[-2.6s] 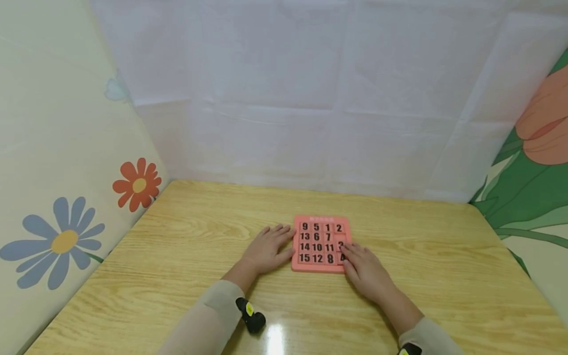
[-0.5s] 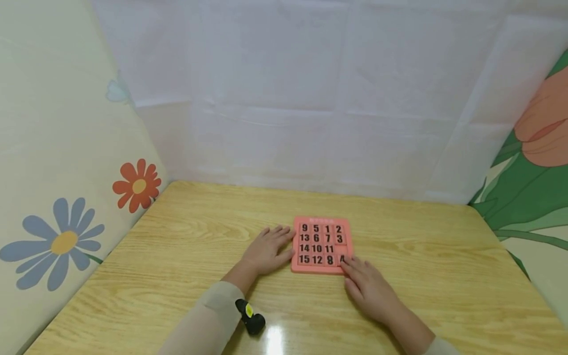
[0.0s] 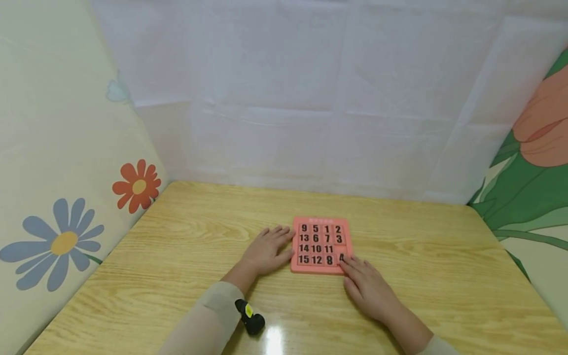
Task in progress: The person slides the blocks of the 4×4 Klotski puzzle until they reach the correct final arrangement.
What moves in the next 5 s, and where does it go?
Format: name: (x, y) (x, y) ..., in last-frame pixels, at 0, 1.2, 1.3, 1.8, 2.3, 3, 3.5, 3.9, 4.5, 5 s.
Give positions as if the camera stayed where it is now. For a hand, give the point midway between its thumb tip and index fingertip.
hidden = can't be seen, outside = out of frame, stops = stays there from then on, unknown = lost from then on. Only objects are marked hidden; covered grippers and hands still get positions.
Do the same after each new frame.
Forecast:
pink number 8 tile: (329, 260) (329, 260) (329, 260) (329, 261) (331, 260) (338, 260) stops

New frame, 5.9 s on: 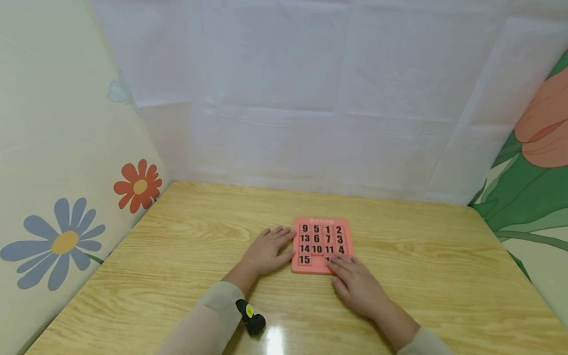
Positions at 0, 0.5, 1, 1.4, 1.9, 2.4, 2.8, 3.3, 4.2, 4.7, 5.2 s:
pink number 15 tile: (304, 259) (304, 259) (304, 259) (305, 260) (310, 260) (316, 260) (317, 260) hidden hidden hidden hidden
pink number 14 tile: (304, 248) (304, 248) (304, 248) (304, 248) (304, 248) (304, 248) (304, 248) (304, 248) (305, 253) (305, 257) (305, 260)
right hand: (310, 268) (309, 268) (291, 265) (285, 265) (290, 265) (296, 266) (299, 266) (294, 261) (285, 258) unknown

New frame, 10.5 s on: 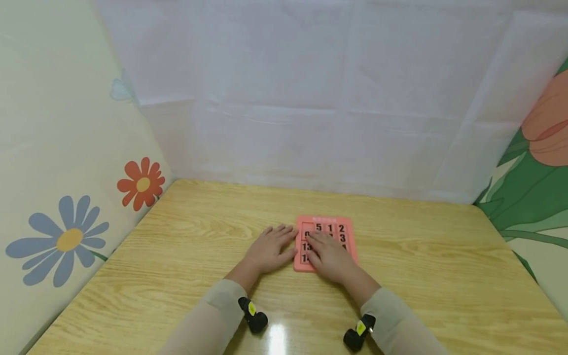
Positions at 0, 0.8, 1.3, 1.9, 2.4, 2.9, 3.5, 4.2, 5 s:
pink number 5 tile: (319, 227) (319, 227) (319, 227) (312, 227) (308, 227) stops
right hand: (288, 241) (293, 238) (298, 233) (292, 233) (287, 233) (286, 233) (304, 233) (307, 234) (300, 234)

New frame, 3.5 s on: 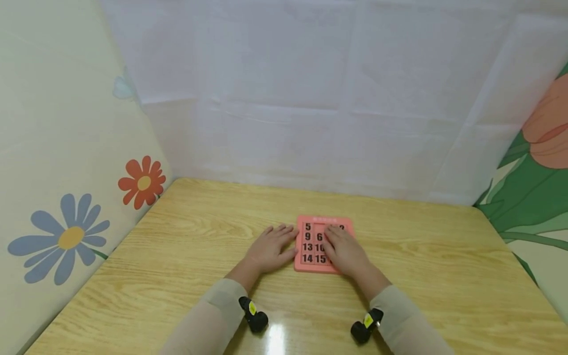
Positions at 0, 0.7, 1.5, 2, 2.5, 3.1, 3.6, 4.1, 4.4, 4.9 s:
pink number 2 tile: (342, 228) (342, 228) (342, 228) (342, 228) (342, 228) (342, 229) (338, 229) (333, 228) stops

